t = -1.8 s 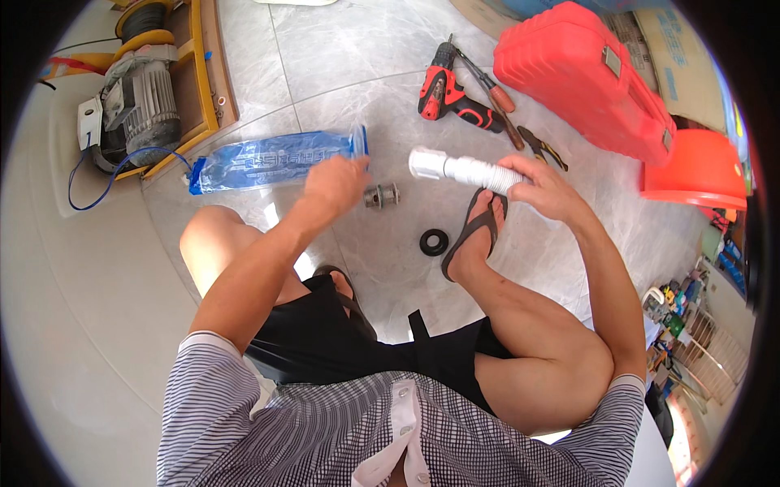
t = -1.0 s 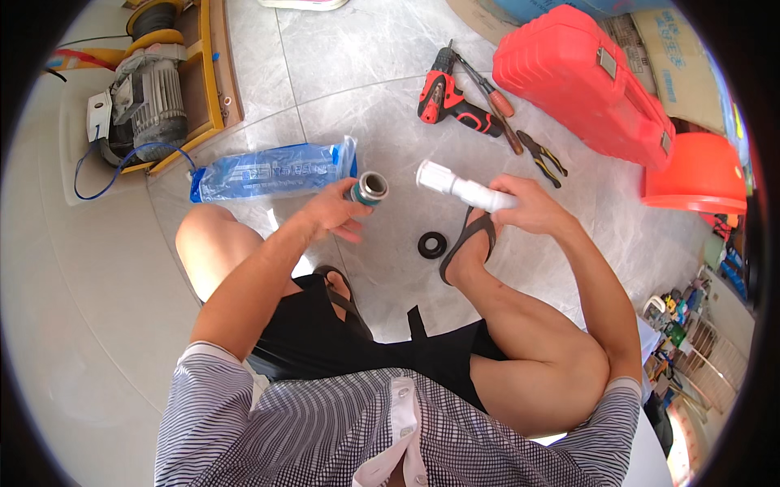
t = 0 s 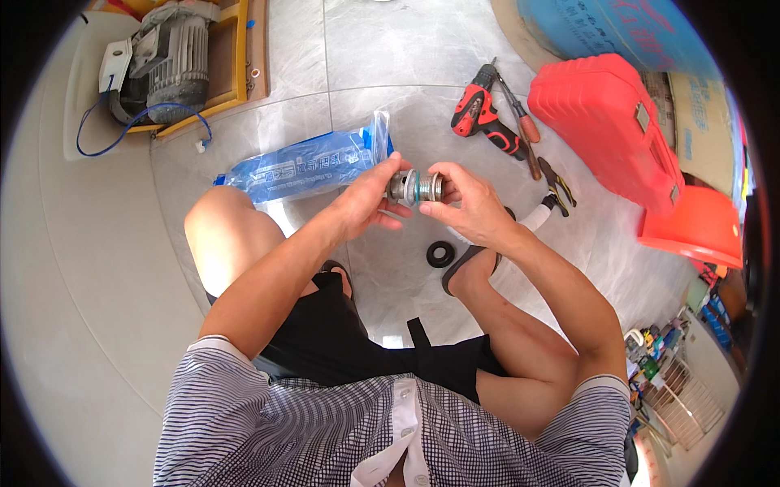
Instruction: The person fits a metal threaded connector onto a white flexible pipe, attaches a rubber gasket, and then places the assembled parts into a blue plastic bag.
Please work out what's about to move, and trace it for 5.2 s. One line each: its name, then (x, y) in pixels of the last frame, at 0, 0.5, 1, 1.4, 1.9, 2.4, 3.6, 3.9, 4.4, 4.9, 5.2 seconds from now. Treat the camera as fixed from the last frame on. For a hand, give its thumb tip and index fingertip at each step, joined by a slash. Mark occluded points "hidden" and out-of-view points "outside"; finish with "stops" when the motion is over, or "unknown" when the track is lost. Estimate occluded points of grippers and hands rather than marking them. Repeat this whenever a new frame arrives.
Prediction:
metal threaded connector: (414, 187) (406, 201) (407, 187) (398, 194) (387, 181) (390, 179) (425, 206) stops
white flexible pipe: (506, 234) (506, 234) (506, 234) (506, 234) (506, 234) (506, 234) (515, 250) (517, 250) (521, 246) stops
blue plastic bag: (307, 166) (307, 181) (311, 176) (309, 182) (307, 201) (303, 176) (320, 168) stops
left hand: (396, 151)/(409, 172) (390, 171)/(398, 200) (394, 163)/(404, 184) (387, 174)/(399, 193) (384, 169)/(405, 174) (366, 156)/(375, 173) (410, 172)/(405, 182) stops
right hand: (426, 208)/(432, 172) (412, 228)/(417, 179) (429, 199)/(428, 169) (414, 206)/(413, 173) (410, 191)/(400, 161) (410, 184)/(409, 164) (468, 252)/(465, 212) (470, 250)/(466, 204) stops

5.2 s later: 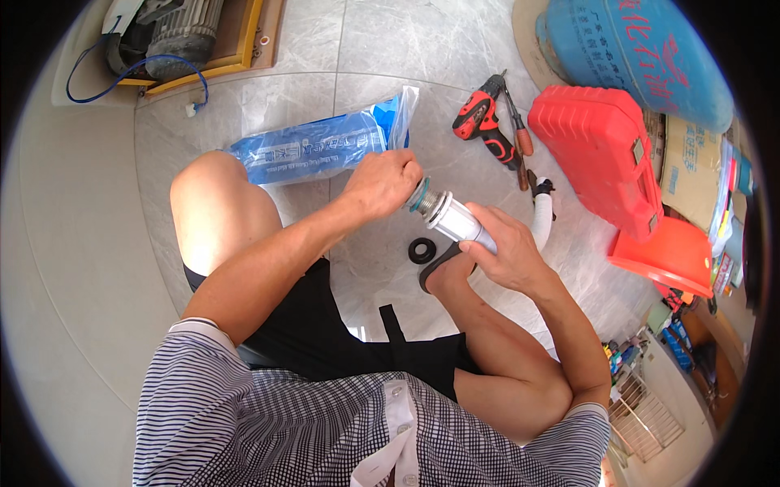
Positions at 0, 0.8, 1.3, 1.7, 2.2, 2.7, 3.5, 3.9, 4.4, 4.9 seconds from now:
metal threaded connector: (422, 198) (420, 198) (421, 201) (422, 202) (427, 200) (434, 189) (442, 192) (440, 187) (446, 195) (452, 187)
white flexible pipe: (514, 248) (518, 249) (516, 252) (512, 252) (491, 243) (501, 234) (520, 246) (523, 239) (525, 233) (530, 229)
blue plastic bag: (321, 146) (316, 150) (323, 151) (323, 150) (324, 142) (322, 130) (325, 125) (321, 124) (313, 154) (323, 118)
left hand: (415, 165)/(407, 176) (412, 168)/(401, 178) (414, 169)/(405, 183) (415, 172)/(403, 182) (422, 170)/(412, 177) (431, 156)/(422, 158) (443, 165)/(430, 162) (442, 176)/(441, 166) (447, 184)/(441, 174) (449, 187)/(455, 169)
right hand: (468, 247)/(468, 207) (464, 247)/(467, 211) (467, 250)/(470, 216) (462, 252)/(465, 214) (469, 246)/(464, 214) (475, 240)/(486, 204) (488, 223)/(484, 213) (489, 214)/(483, 198) (497, 219)/(492, 196) (504, 214)/(496, 195)

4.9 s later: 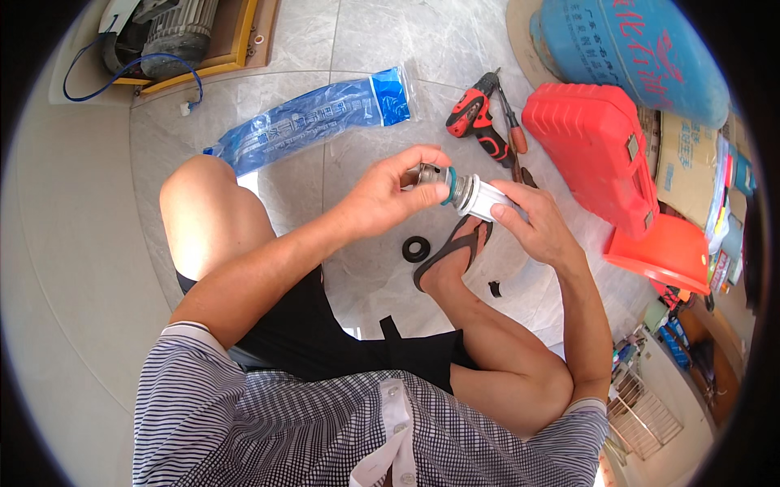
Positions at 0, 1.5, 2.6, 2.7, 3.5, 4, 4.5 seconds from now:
left hand: (442, 183)/(447, 165) (444, 178)/(438, 154) (440, 161)/(425, 162) (440, 167)/(425, 183) (437, 178)/(429, 171) (439, 177)/(437, 171) (429, 162)/(428, 171)

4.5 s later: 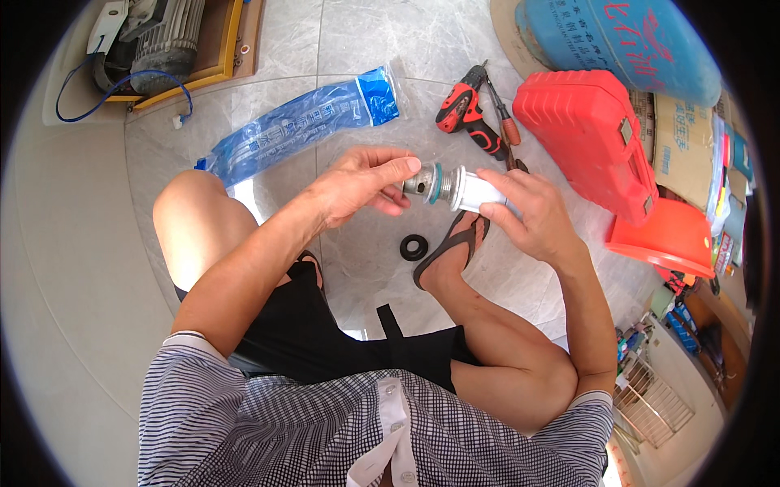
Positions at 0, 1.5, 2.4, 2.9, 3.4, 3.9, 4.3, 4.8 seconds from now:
metal threaded connector: (431, 183) (411, 184) (419, 182) (368, 187) (328, 193) (334, 198) (303, 192) (294, 202)
white flexible pipe: (517, 212) (503, 210) (511, 206) (504, 199) (482, 217) (451, 220) (445, 213) (444, 190)
left hand: (415, 159)/(417, 168) (393, 134)/(399, 177) (410, 164)/(406, 151) (413, 205)/(432, 154) (392, 223)/(402, 196) (402, 222)/(409, 201) (387, 215)/(393, 193) (394, 199)/(390, 182)
right hand: (487, 208)/(484, 175) (472, 210)/(470, 176) (479, 200)/(465, 183) (471, 195)/(467, 160) (492, 225)/(483, 206) (468, 235)/(462, 210) (490, 235)/(478, 208) (498, 210)/(484, 202)

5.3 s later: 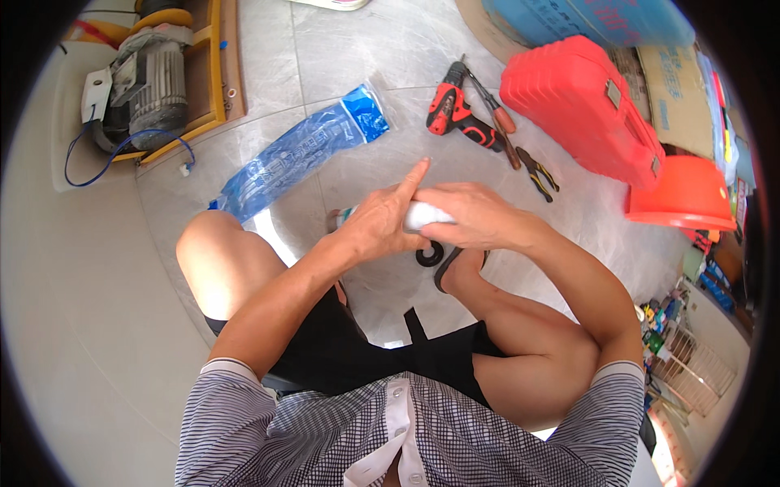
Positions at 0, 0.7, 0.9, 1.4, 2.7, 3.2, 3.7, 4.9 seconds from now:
metal threaded connector: (339, 219) (453, 121) (438, 110) (384, 117) hidden hidden hidden hidden
white flexible pipe: (427, 217) (540, 171) (541, 166) (512, 165) (480, 187) (414, 161) (442, 163) (615, 66)
blue plastic bag: (299, 151) (282, 158) (275, 166) (288, 159) (284, 140) (281, 153) (304, 133) (454, 136)
left hand: (422, 231)/(423, 158) (383, 118)/(373, 121) (362, 126)/(361, 114) (375, 131)/(377, 130) (376, 139)/(376, 129) (395, 152)/(396, 140) (406, 144)/(408, 132) outside
right hand: (433, 232)/(422, 203) (529, 167)/(523, 152) (533, 161)/(521, 145) (508, 164)/(488, 139) (456, 157)/(441, 155) (392, 181)/(385, 143) (451, 188)/(442, 141) (619, 61)/(620, 20)

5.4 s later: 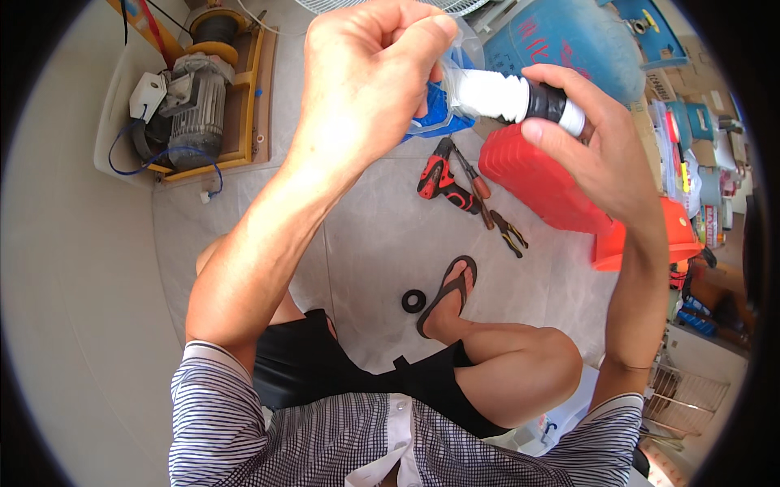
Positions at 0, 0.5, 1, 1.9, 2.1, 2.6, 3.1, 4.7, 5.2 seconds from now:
white flexible pipe: (500, 97) (474, 111) (462, 131) (422, 129) (432, 108) hidden hidden hidden hidden
blue plastic bag: (439, 116) (439, 153) (434, 148) (428, 136) (438, 134) (410, 165) (351, 162) (400, 191) (407, 198)
black rubber gasket: (413, 301) (413, 301) (413, 301) (413, 301) (413, 301) (413, 301) (413, 301) (452, 143) hidden
left hand: (453, 25)/(459, 46) (473, 71)/(476, 77) (449, 81)/(451, 88) (422, 155)/(407, 99) (448, 139)/(435, 83) (397, 106)/(406, 95) (328, 81)/(346, 84) (435, 171)/(440, 149) (440, 180)/(449, 158)
right hand: (538, 127)/(532, 75) (492, 112)/(487, 87) (479, 121)/(462, 118) (504, 90)/(479, 108) (514, 82)/(478, 78) (489, 91)/(473, 102) (423, 292)/(420, 286) (466, 151)/(475, 148) (458, 169)/(463, 172)

